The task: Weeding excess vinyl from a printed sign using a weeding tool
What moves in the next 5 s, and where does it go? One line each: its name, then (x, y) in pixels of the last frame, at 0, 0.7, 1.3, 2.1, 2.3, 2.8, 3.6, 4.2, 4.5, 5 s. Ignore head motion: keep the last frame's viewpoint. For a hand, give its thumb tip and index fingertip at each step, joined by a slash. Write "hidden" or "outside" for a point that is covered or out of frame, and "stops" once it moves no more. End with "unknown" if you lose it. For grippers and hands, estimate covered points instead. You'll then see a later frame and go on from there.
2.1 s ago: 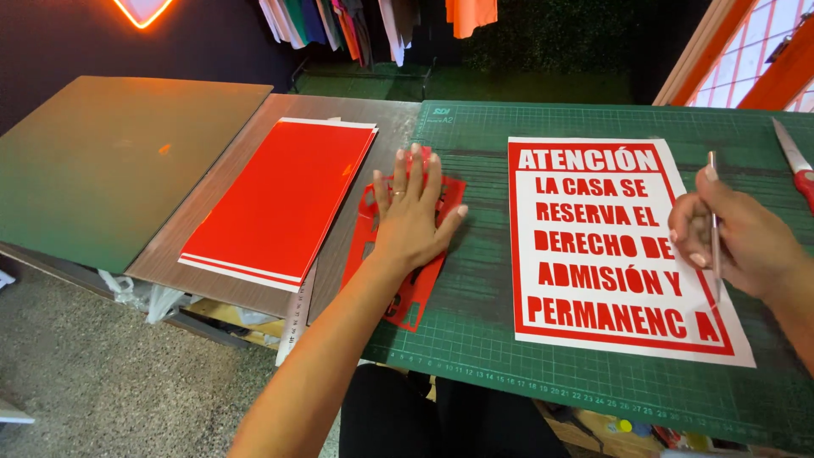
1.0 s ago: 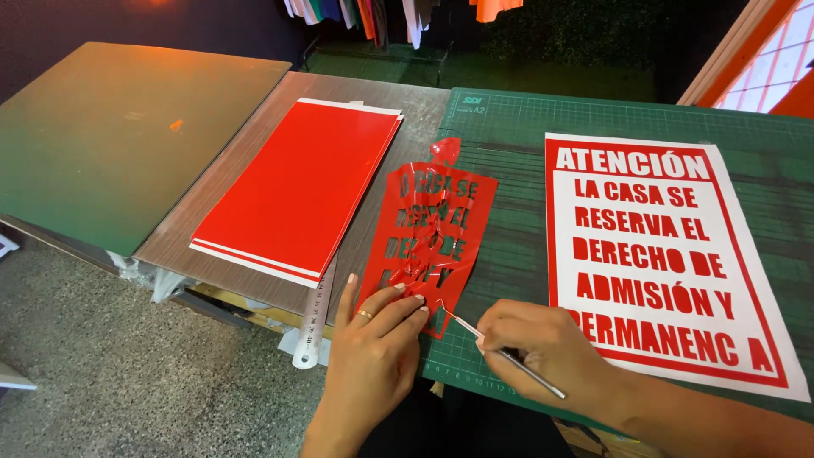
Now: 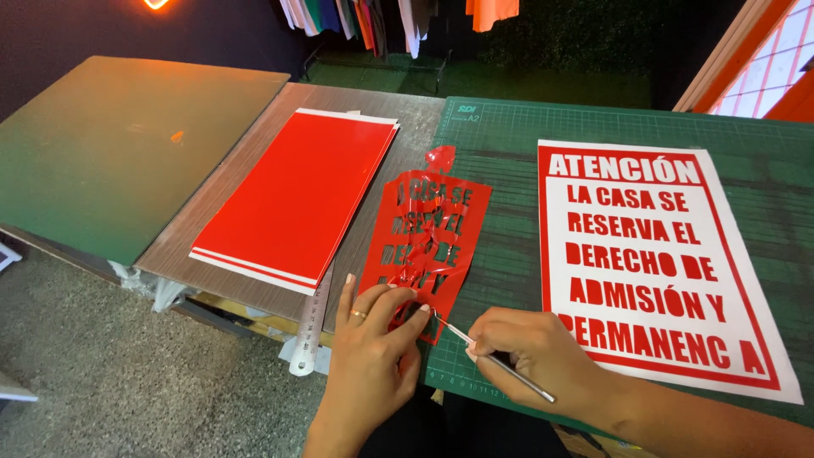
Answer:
metal weeding tool: (493, 359) (490, 358) (501, 358) outside outside outside (706, 414) (694, 444) (709, 437) (707, 436)
red and white ATENCIÓN sign: (645, 254) (645, 254) (645, 254) (650, 258) (650, 258) (620, 275) (636, 254) (615, 253) (607, 289) (608, 304)
peeled red vinyl scrap with letter cutouts: (422, 249) (423, 248) (423, 247) (413, 271) stops
red vinyl letter I: hidden hidden hidden (701, 265) (734, 328) (684, 383) (640, 338) (607, 343) (612, 337) (618, 351)
left hand: (405, 342)/(429, 314) (424, 340)/(430, 314) (419, 327)/(428, 294) outside/(673, 422) outside/(706, 399) outside/(602, 402) (623, 450)/(610, 385) (603, 408)/(603, 373) (593, 407)/(599, 378) (582, 412)/(600, 381)
right hand: (471, 352)/(480, 359) (469, 346)/(479, 356) (478, 351)/(488, 351) (813, 326)/outside outside outside (698, 402)/(733, 446) (683, 429)/(691, 448) (668, 410)/outside (668, 403)/outside

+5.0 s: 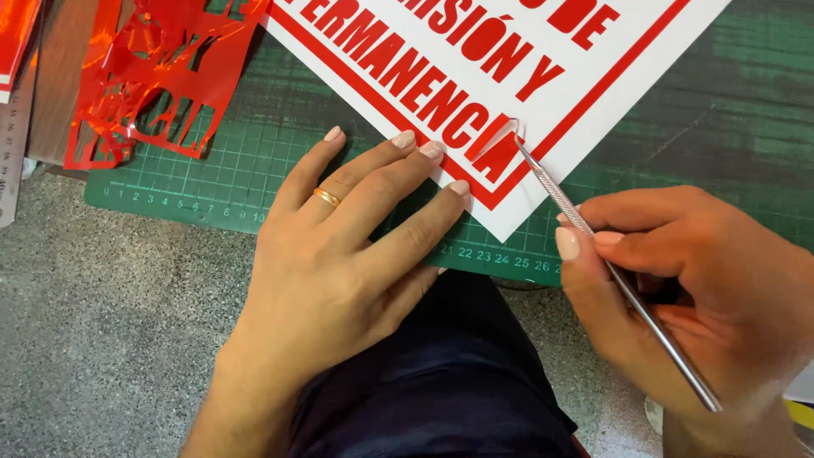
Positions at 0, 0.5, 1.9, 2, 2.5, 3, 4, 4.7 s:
metal weeding tool: (610, 267) (611, 265) (611, 267) (611, 267) (599, 271) (605, 275) (550, 218) (572, 223)
red vinyl letter I: (490, 137) (489, 138) (490, 139) (489, 139) (484, 137) (661, 147) stops
left hand: (436, 245)/(462, 196) (435, 244)/(461, 195) (416, 263)/(452, 176) (414, 266)/(455, 171) (427, 255)/(462, 160) (447, 220)/(465, 149) (449, 267)/(472, 156) (468, 282)/(485, 171)
right hand: (560, 220)/(643, 310) (560, 223)/(636, 311) (563, 216)/(637, 320) (574, 213)/(599, 261) (562, 228)/(595, 267) (565, 215)/(600, 265) (458, 329)/(513, 193) (460, 329)/(521, 177)

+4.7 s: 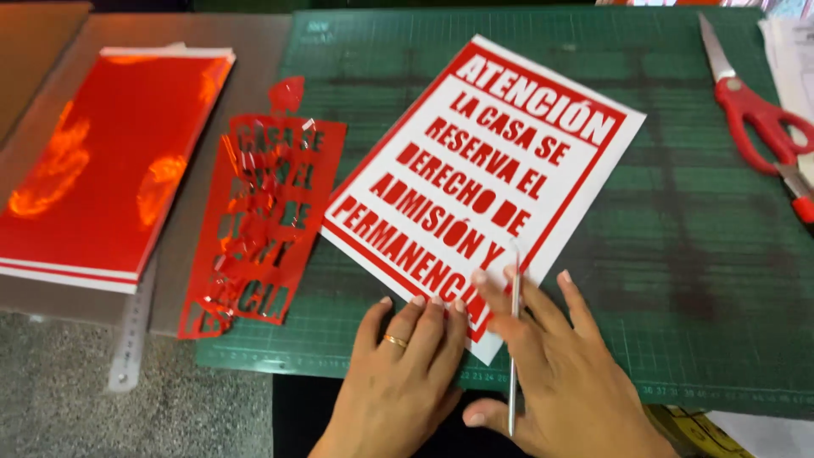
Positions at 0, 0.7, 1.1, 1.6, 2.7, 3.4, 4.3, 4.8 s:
metal weeding tool: (515, 337) (616, 247) (594, 191) (646, 166) (641, 172) (666, 162) (647, 55) (494, 122)
peeled red vinyl scrap with letter cutouts: (263, 223) (263, 223) (263, 223) (263, 223) (234, 166) (272, 43) (272, 78) (272, 78)
left hand: (461, 380)/(461, 307) (398, 343)/(367, 248) (446, 420)/(432, 317) (415, 418)/(412, 342) (98, 150)/(117, 144) outside (417, 177)/(406, 113) (419, 176)/(410, 109)
right hand: (460, 415)/(481, 312) (571, 275)/(591, 222) (578, 224)/(569, 172) (629, 173)/(612, 129) (623, 177)/(600, 150) (647, 172)/(620, 143) (599, 58)/(578, 86) (450, 123)/(453, 109)

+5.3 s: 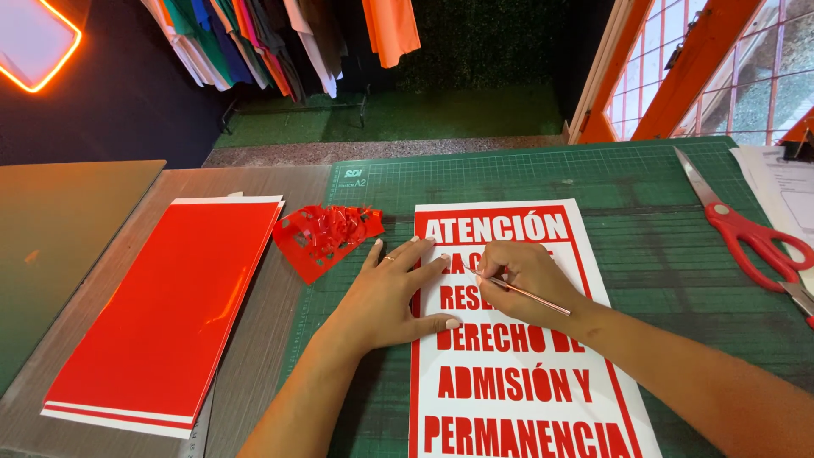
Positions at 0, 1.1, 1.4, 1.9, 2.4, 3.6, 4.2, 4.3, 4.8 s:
metal weeding tool: (515, 289) (514, 236) (395, 238) (421, 217) (565, 285) (542, 249) (389, 245) (406, 229) (609, 275)
left hand: (452, 326)/(445, 264) (452, 322)/(447, 262) (452, 301)/(446, 269) (452, 300)/(443, 262) (457, 312)/(480, 292) (454, 311)/(481, 293) (467, 317)/(473, 303) (468, 318)/(478, 294) (461, 319)/(482, 290)
right hand: (479, 279)/(488, 281) (468, 236)/(469, 227) (375, 248)/(368, 244) (398, 218)/(387, 215) (518, 276)/(532, 275) (498, 242)/(507, 236) (367, 248)/(373, 244) (379, 229)/(386, 227) (553, 273)/(569, 262)

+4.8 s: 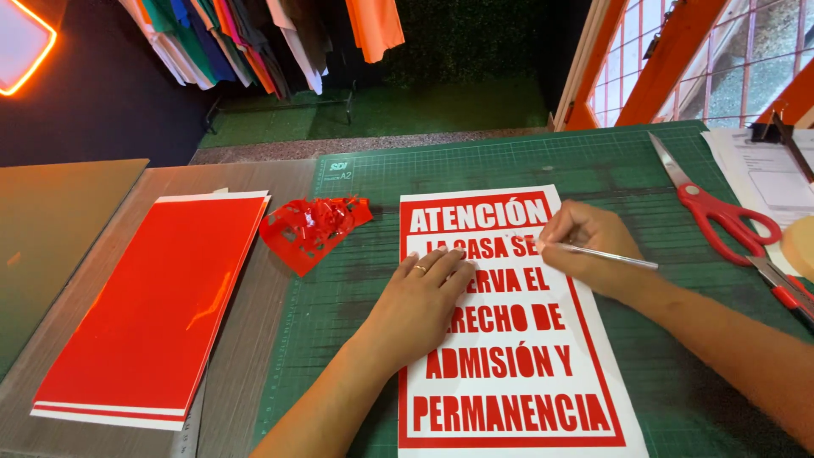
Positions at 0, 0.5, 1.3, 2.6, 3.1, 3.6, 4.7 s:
metal weeding tool: (591, 252) (569, 273) (579, 224) (489, 172) (609, 235) (506, 298) (512, 264)
left hand: (450, 300)/(471, 271) (450, 299)/(472, 273) (451, 301)/(471, 275) (451, 301)/(468, 274) (383, 273)/(394, 245) (412, 318)/(409, 263) (410, 317)/(406, 265)
right hand: (538, 252)/(553, 241) (529, 267)/(538, 263) (528, 222)/(538, 214) (452, 167)/(432, 172) (549, 248)/(549, 235) (471, 297)/(476, 293) (467, 266)/(472, 264)

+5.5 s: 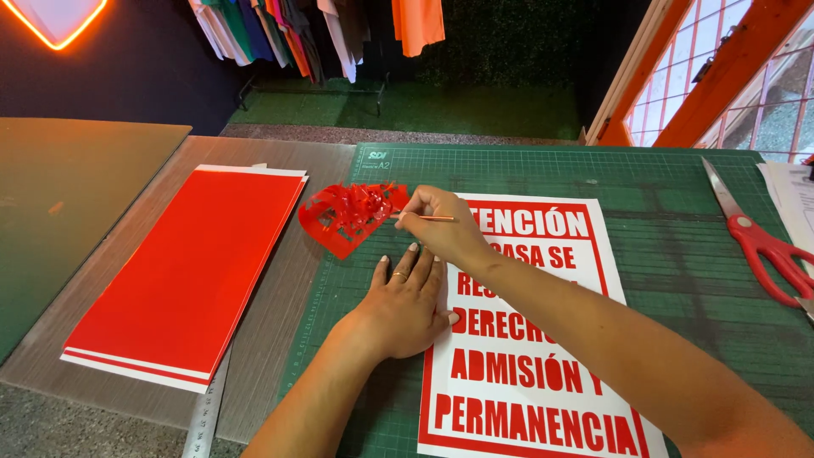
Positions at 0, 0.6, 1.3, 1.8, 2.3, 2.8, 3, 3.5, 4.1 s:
metal weeding tool: (424, 218) (595, 274) (594, 332) (607, 295) (631, 331) (624, 339) (640, 304) (563, 232) (418, 218)
left hand: (446, 317)/(437, 264) (454, 317)/(457, 266) (487, 330)/(500, 293) stops
right hand: (404, 220)/(401, 216) (536, 268)/(537, 257) (546, 309)/(555, 312) (559, 287)/(564, 283) (576, 314)/(584, 309) (573, 318)/(587, 320) (584, 306)/(596, 302) (523, 220)/(508, 217) (404, 224)/(400, 225)

